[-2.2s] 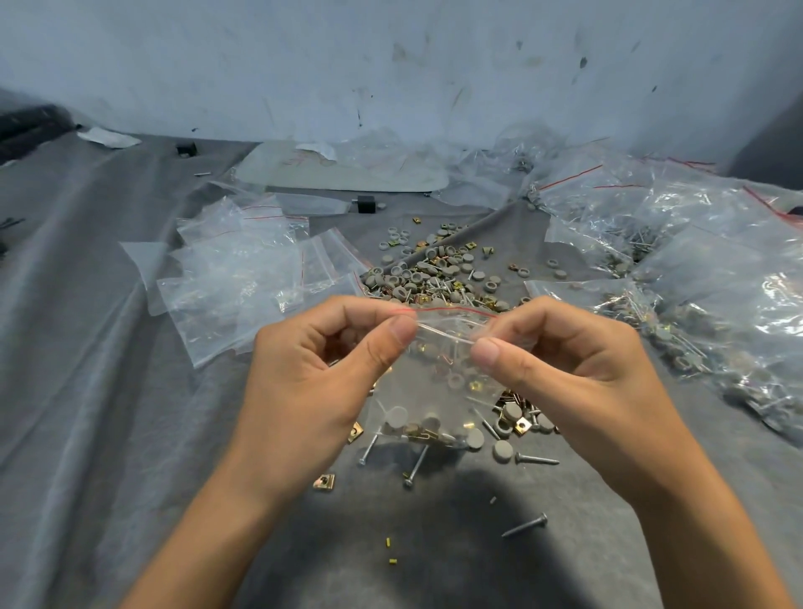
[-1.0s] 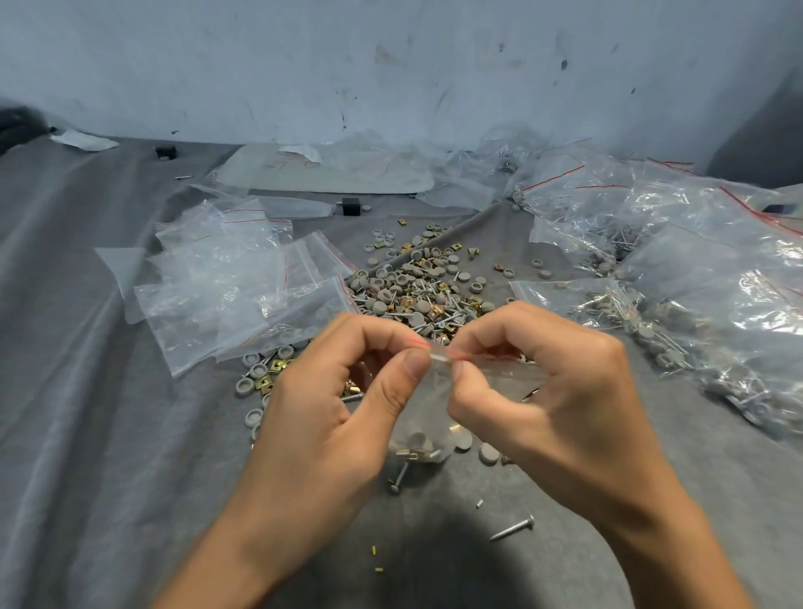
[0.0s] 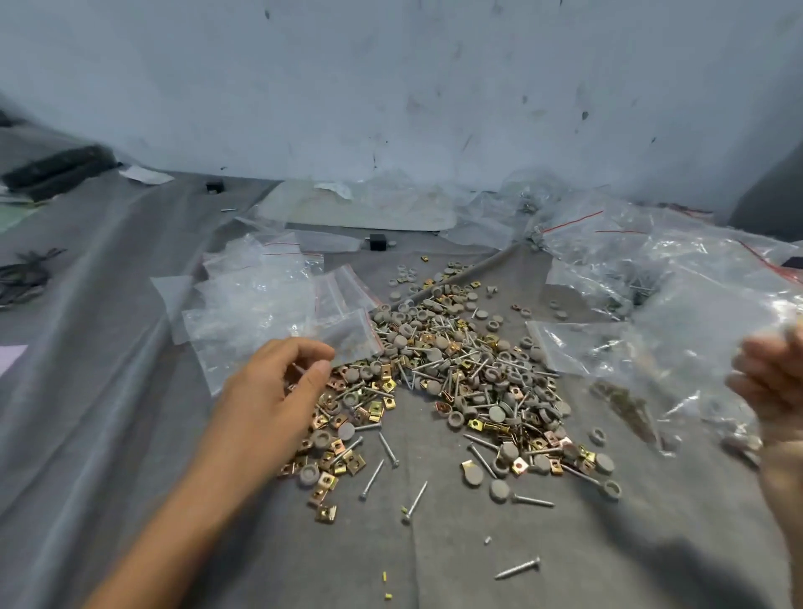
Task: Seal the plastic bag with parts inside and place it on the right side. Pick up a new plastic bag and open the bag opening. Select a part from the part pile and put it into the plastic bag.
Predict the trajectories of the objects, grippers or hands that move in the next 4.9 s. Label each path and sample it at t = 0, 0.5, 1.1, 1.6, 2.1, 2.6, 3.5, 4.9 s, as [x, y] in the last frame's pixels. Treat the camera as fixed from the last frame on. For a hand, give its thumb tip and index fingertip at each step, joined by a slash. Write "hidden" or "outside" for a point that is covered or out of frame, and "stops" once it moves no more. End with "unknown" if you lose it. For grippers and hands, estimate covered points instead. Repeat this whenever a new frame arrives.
clear zip bag with red strip: [341, 339] [343, 376] [351, 533] outside [566, 505] [554, 529] [506, 498] [517, 521]
gray plastic caps: hidden hidden hidden hidden hidden [373, 359] [461, 426] hidden

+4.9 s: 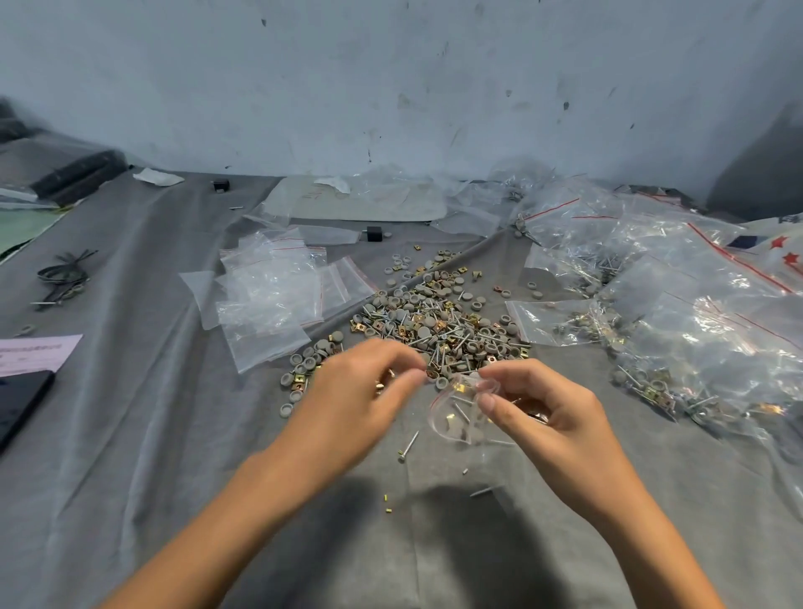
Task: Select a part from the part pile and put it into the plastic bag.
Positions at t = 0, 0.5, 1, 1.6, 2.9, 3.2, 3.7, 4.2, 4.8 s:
clear zip bag with red strip: [479, 446] [470, 441] [461, 443] [477, 458] [474, 439] [465, 432] [451, 428] [452, 428] [457, 426]
gray plastic caps: hidden hidden hidden hidden [494, 470] [490, 470] [471, 465] [469, 469] [473, 473]
gray plastic rings: hidden hidden hidden hidden hidden [368, 348] [417, 334] [428, 368] hidden
left hand: [423, 375]/[425, 370] [334, 353]/[339, 341] [328, 345]/[328, 351] [446, 428]/[457, 407] [376, 375]/[373, 368] [370, 351]/[379, 347] [418, 347]/[424, 357] [451, 369]/[445, 357] [397, 385]/[380, 388]
right hand: [483, 401]/[480, 380] [470, 401]/[466, 379] [462, 399]/[458, 379] [470, 408]/[466, 388] [491, 416]/[505, 418] [473, 403]/[484, 406] [461, 402]/[476, 408] [462, 408]/[477, 408] [475, 405]/[487, 408]

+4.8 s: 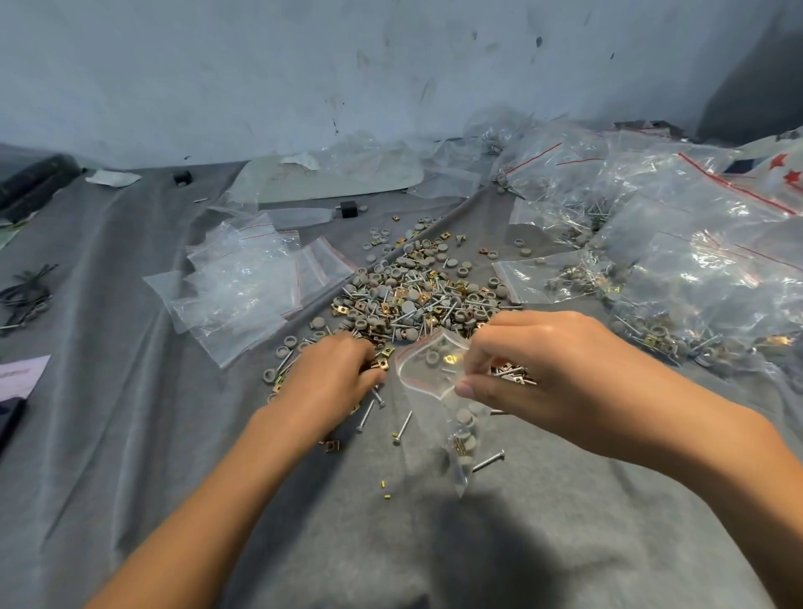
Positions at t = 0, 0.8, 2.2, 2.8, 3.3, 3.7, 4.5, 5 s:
clear zip bag with red strip: [442, 406] [437, 408] [464, 410] [488, 396] [462, 400] [465, 412] [480, 409] [498, 402]
gray plastic caps: [463, 455] [461, 456] [481, 457] [506, 447] [484, 455] [489, 463] [495, 464] [515, 458]
small bunch of silver screws: hidden hidden hidden hidden [415, 313] [460, 335] [494, 437] [513, 432]
left hand: [385, 366]/[368, 372] [352, 353]/[363, 357] [392, 331]/[398, 333] [425, 329]/[416, 340] [425, 303]/[416, 306] [459, 334]/[456, 332] [441, 307]/[449, 299] [475, 313]/[468, 320]
right hand: [458, 382]/[473, 382] [450, 387]/[464, 384] [482, 393]/[497, 394] [508, 376]/[519, 378] [478, 378]/[494, 381] [471, 385]/[494, 387] [500, 399]/[511, 398] [517, 394]/[526, 394]

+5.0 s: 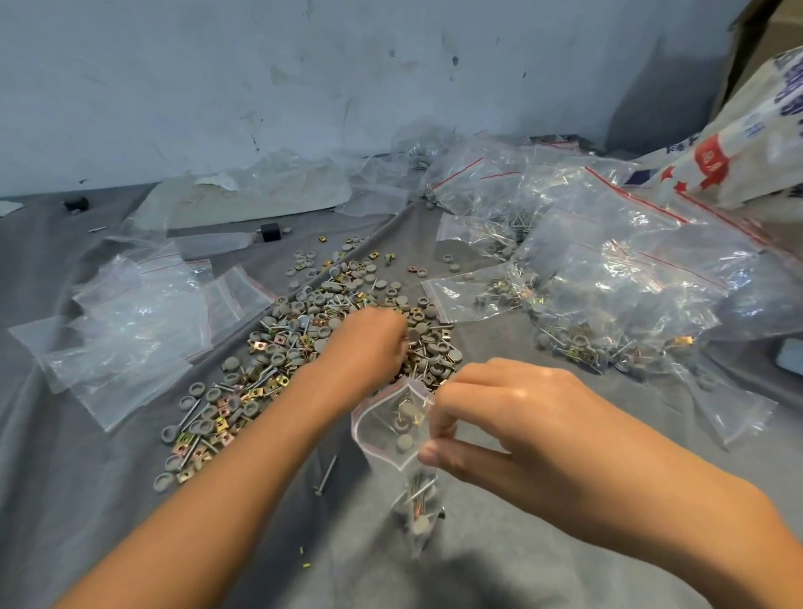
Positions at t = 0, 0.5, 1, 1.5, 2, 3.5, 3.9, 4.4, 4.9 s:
clear zip bag with red strip: [401, 458] [368, 473] [353, 491] [362, 478] [379, 486] [294, 535] [257, 531] [254, 537] [253, 502]
gray plastic caps: [420, 525] [402, 541] [378, 552] [386, 549] [391, 554] hidden hidden hidden outside
small bunch of silver screws: [418, 492] [397, 508] [376, 515] [382, 513] [388, 512] [295, 576] [254, 574] [243, 594] [259, 592]
silver screw: hidden [300, 343] [342, 427] hidden hidden hidden hidden hidden hidden
silver screw: [326, 475] [326, 475] [326, 475] [321, 478] [358, 456] hidden hidden hidden hidden
left hand: [403, 338]/[396, 346] [299, 327]/[300, 330] [350, 419]/[365, 401] [324, 465]/[309, 477] [342, 473]/[321, 480] [240, 497]/[247, 463] [201, 479]/[223, 435] [173, 466]/[195, 453] [111, 442]/[141, 430]
right hand: [417, 450]/[435, 442] [374, 455]/[399, 442] [359, 461]/[385, 443] [372, 458]/[400, 447] [362, 463]/[390, 451] [291, 490]/[324, 465] [252, 455]/[250, 446] [225, 457]/[240, 458] [366, 378]/[379, 380]

